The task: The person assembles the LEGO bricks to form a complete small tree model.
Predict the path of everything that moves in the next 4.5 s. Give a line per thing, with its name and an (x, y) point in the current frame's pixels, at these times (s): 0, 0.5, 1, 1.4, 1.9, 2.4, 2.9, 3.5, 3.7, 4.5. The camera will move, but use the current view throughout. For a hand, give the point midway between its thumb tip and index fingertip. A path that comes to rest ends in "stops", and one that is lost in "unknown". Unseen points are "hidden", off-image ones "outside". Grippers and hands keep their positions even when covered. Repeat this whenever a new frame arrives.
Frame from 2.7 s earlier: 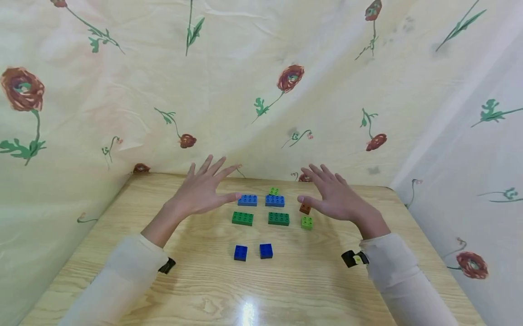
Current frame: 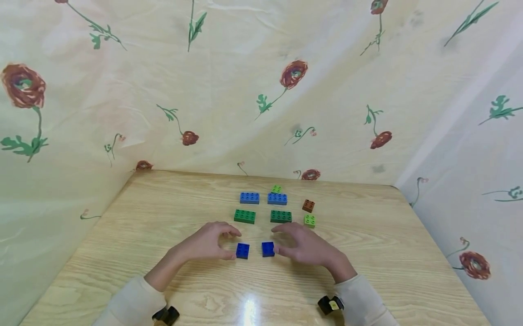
dark blue square brick: (243, 251) (243, 251) (243, 251) (246, 249) (247, 249) (251, 246) (254, 244) (255, 248) stops
dark blue square brick: (268, 249) (268, 249) (268, 248) (269, 247) (270, 246) (269, 240) (264, 239) (256, 240) stops
left hand: (248, 247) (247, 252) (248, 253) (250, 252) (253, 251) (257, 247) (260, 244) (261, 245) (262, 245) (262, 239)
right hand: (282, 240) (279, 245) (280, 250) (280, 247) (281, 247) (280, 241) (274, 239) (267, 240) stops

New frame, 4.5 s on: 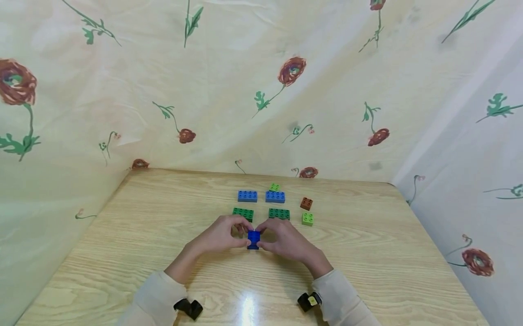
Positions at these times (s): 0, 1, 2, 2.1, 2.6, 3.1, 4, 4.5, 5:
lime green square brick: (307, 219) (307, 219) (307, 219) (307, 219) (307, 219) (307, 219) (308, 218) (305, 216) (289, 219)
right hand: (264, 239) (265, 240) (278, 231) (282, 229) (308, 217) (322, 215) (320, 219) (318, 218) (301, 222)

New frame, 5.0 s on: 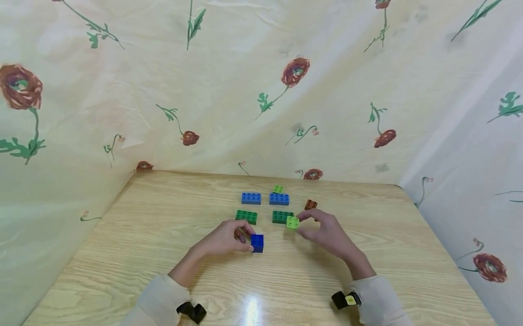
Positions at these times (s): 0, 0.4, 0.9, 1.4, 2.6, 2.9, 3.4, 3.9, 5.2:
lime green square brick: (293, 223) (278, 228) (262, 234) (257, 237) (257, 236) (257, 237) (258, 238) stops
left hand: (262, 243) (262, 244) (262, 244) (261, 244) (262, 237) (262, 237) (262, 238) (266, 237) (260, 215)
right hand: (305, 225) (291, 230) (274, 236) (270, 239) (268, 239) (269, 239) (269, 240) stops

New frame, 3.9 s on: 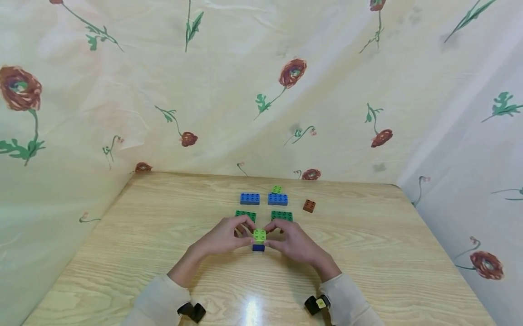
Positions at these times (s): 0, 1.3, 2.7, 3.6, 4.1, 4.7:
green rectangular brick: (246, 216) (246, 216) (240, 212) (243, 227) (246, 230) (248, 232)
left hand: (264, 236) (258, 215) (254, 213) (257, 227) (260, 231) (263, 233)

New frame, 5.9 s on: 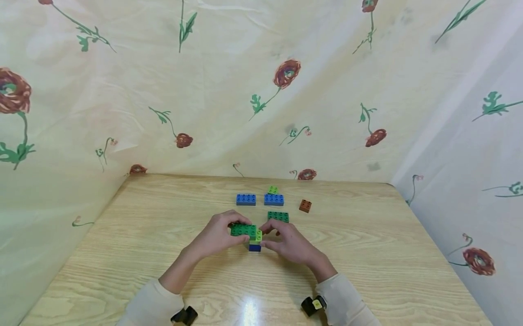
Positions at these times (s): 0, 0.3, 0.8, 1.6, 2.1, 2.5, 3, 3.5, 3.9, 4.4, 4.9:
green rectangular brick: (278, 216) (278, 216) (278, 216) (278, 216) (278, 216) (278, 216) (278, 217) (278, 218) (277, 218) (277, 220) (273, 227)
right hand: (267, 238) (267, 238) (267, 239) (270, 233) (286, 214) (286, 214) (284, 216) (284, 217) (284, 218) (284, 221) (278, 228)

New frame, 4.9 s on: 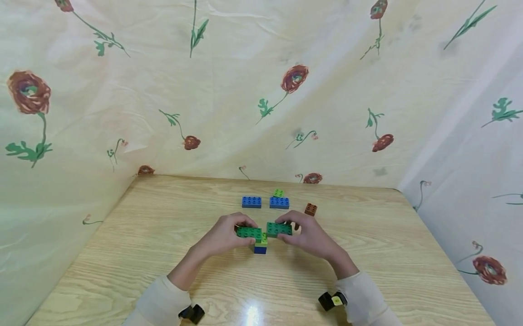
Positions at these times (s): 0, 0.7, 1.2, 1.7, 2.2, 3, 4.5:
left hand: (265, 235) (265, 235) (265, 234) (265, 235) (266, 235) (261, 235) (252, 236)
right hand: (284, 231) (278, 236) (273, 235) (273, 236) (273, 236) (273, 237) (297, 202)

